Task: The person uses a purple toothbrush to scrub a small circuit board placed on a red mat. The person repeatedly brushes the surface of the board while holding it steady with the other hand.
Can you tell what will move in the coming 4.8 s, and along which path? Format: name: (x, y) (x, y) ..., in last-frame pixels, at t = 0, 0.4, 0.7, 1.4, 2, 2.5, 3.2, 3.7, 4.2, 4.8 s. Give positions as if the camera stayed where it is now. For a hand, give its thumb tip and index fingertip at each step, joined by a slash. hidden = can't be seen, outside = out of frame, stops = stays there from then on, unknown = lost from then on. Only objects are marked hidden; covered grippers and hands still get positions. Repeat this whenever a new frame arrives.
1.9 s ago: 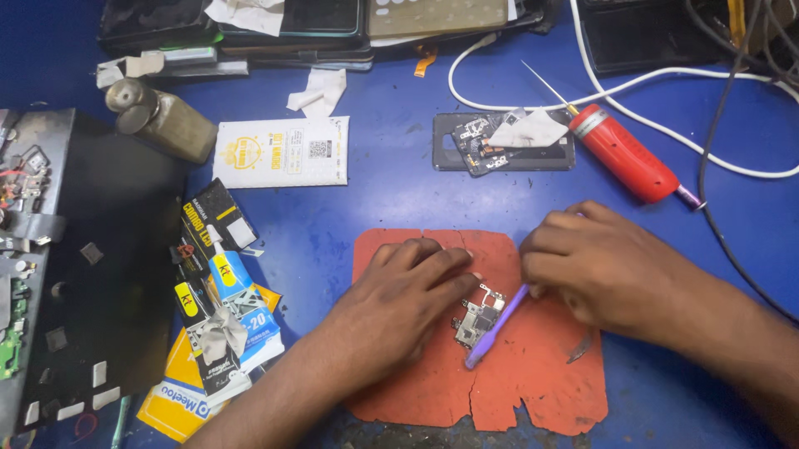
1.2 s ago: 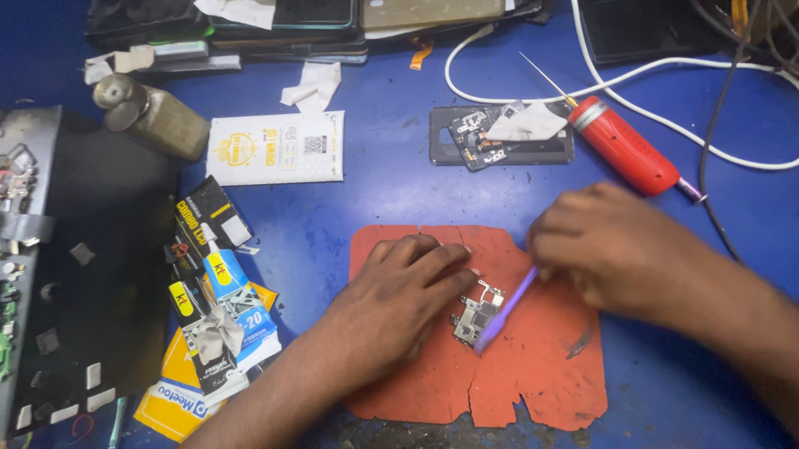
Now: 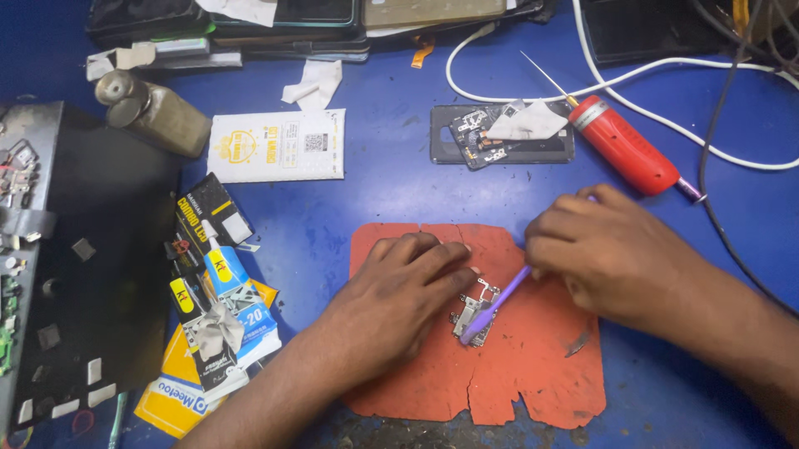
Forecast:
purple toothbrush: (502, 299) (515, 274) (516, 271) (519, 268) (514, 287) (508, 298) (496, 308) (516, 264) (517, 272) (520, 274)
right hand: (570, 259)/(544, 256) (566, 252)/(544, 251) (573, 256)/(542, 251) (564, 252)/(552, 244) (566, 259)/(539, 256) (578, 265)/(550, 260) (561, 268)/(532, 262) (565, 238)/(552, 237) (573, 246)/(557, 242) (572, 248)/(559, 242)

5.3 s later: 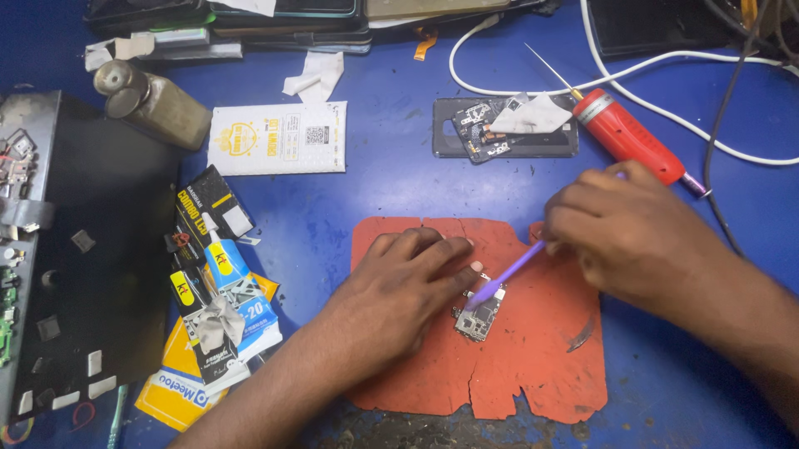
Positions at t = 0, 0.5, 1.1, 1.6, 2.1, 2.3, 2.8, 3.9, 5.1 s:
purple toothbrush: (509, 272) (529, 276) (541, 244) (502, 292) (509, 264) (495, 301) (507, 269) (490, 306) (530, 262)
left hand: (431, 302)/(475, 272) (439, 303)/(474, 272) (450, 311)/(473, 272) (435, 302)/(474, 269) (436, 301)/(473, 270) (435, 303)/(474, 270) (437, 302)/(474, 271) (431, 303)/(475, 272) (443, 302)/(476, 271)
right hand: (574, 245)/(555, 238) (581, 243)/(575, 239) (572, 227)/(585, 208) (563, 264)/(532, 258) (549, 249)/(530, 239) (563, 272)/(528, 265) (571, 255)/(543, 249) (572, 269)/(542, 266) (592, 232)/(567, 233)

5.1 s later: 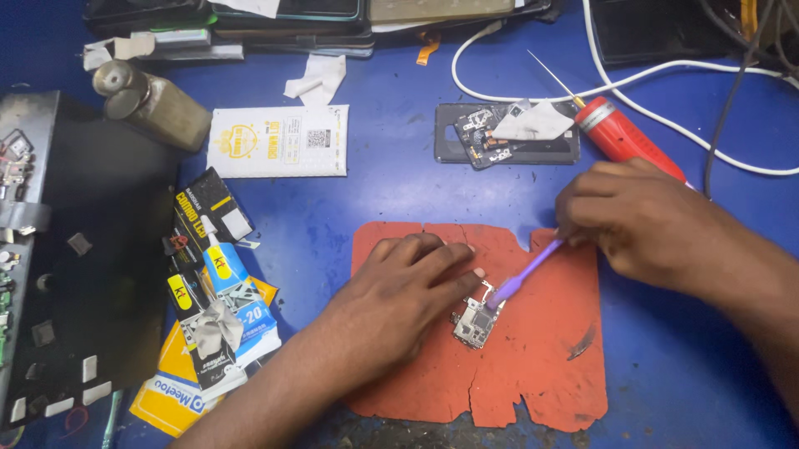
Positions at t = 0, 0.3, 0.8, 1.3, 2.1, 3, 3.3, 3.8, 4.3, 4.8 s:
purple toothbrush: (529, 268) (528, 273) (517, 298) (532, 269) (514, 290) (510, 299) (515, 284) (524, 278) (501, 309) (521, 289)
right hand: (591, 239)/(566, 240) (581, 248)/(559, 242) (590, 257)/(564, 253) (583, 236)/(564, 237) (598, 260)/(560, 255) (590, 267)/(558, 261) (590, 261)/(557, 252) (569, 259)/(555, 251) (586, 283)/(550, 271) (575, 262)/(552, 261)

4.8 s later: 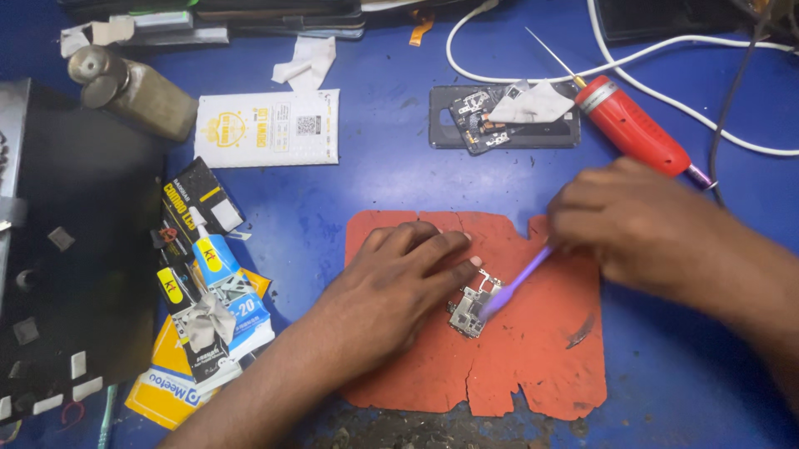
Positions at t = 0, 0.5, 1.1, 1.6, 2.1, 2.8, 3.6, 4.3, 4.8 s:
purple toothbrush: (521, 278) (487, 305) (485, 295) (503, 272) (481, 307) (500, 283) (504, 293) (501, 305) (517, 268)
left hand: (438, 298)/(473, 267) (429, 299)/(472, 263) (428, 298)/(472, 267) (421, 302)/(473, 269) (438, 300)/(473, 270) stops
right hand: (577, 250)/(553, 249) (572, 276)/(534, 264) (576, 295)/(529, 269) (569, 256)/(543, 253) (567, 273)/(537, 266) (577, 274)/(536, 261) (592, 273)/(554, 260) (591, 269)/(558, 261) (580, 247)/(559, 240)

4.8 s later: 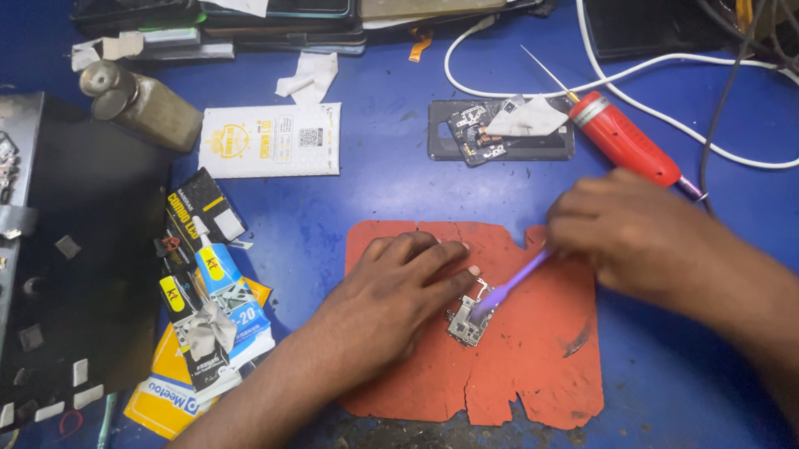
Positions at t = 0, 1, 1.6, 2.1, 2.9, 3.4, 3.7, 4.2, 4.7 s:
purple toothbrush: (516, 278) (517, 269) (511, 265) (546, 216) (533, 266) (519, 282) (516, 296) (508, 291) (507, 282)
left hand: (433, 306)/(470, 277) (434, 305)/(469, 276) (426, 307)/(468, 274) (438, 308)/(462, 266) (461, 369)/(458, 296) (452, 339)/(459, 289) (450, 334)/(460, 289) (446, 330)/(460, 287) (434, 311)/(461, 289)
right hand: (577, 258)/(557, 251) (586, 241)/(546, 241) (578, 239)/(548, 233) (573, 196)/(567, 184) (566, 238)/(577, 218) (546, 257)/(536, 244) (553, 264)/(535, 255) (555, 256)/(539, 251) (553, 257)/(524, 245)

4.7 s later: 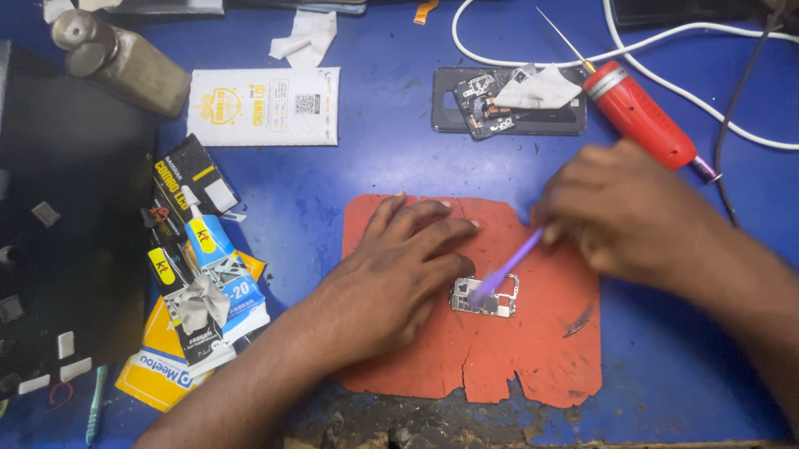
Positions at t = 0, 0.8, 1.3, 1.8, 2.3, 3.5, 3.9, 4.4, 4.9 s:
purple toothbrush: (512, 262) (512, 257) (506, 272) (516, 251) (528, 243) (485, 278) (500, 258) (490, 268) (511, 246)
left hand: (436, 290)/(464, 268) (437, 291)/(465, 270) (437, 291)/(466, 265) (443, 291)/(470, 271) (453, 295)/(462, 274) (468, 333)/(483, 244) (471, 334)/(482, 246) (463, 335)/(482, 242) (463, 336)/(485, 245)
right hand: (560, 238)/(531, 224) (563, 233)/(549, 220) (556, 238)/(546, 224) (554, 230)/(546, 215) (566, 227)/(561, 210) (556, 247)/(537, 241) (560, 245)/(547, 241) (570, 244)/(543, 240) (564, 230)/(551, 232)

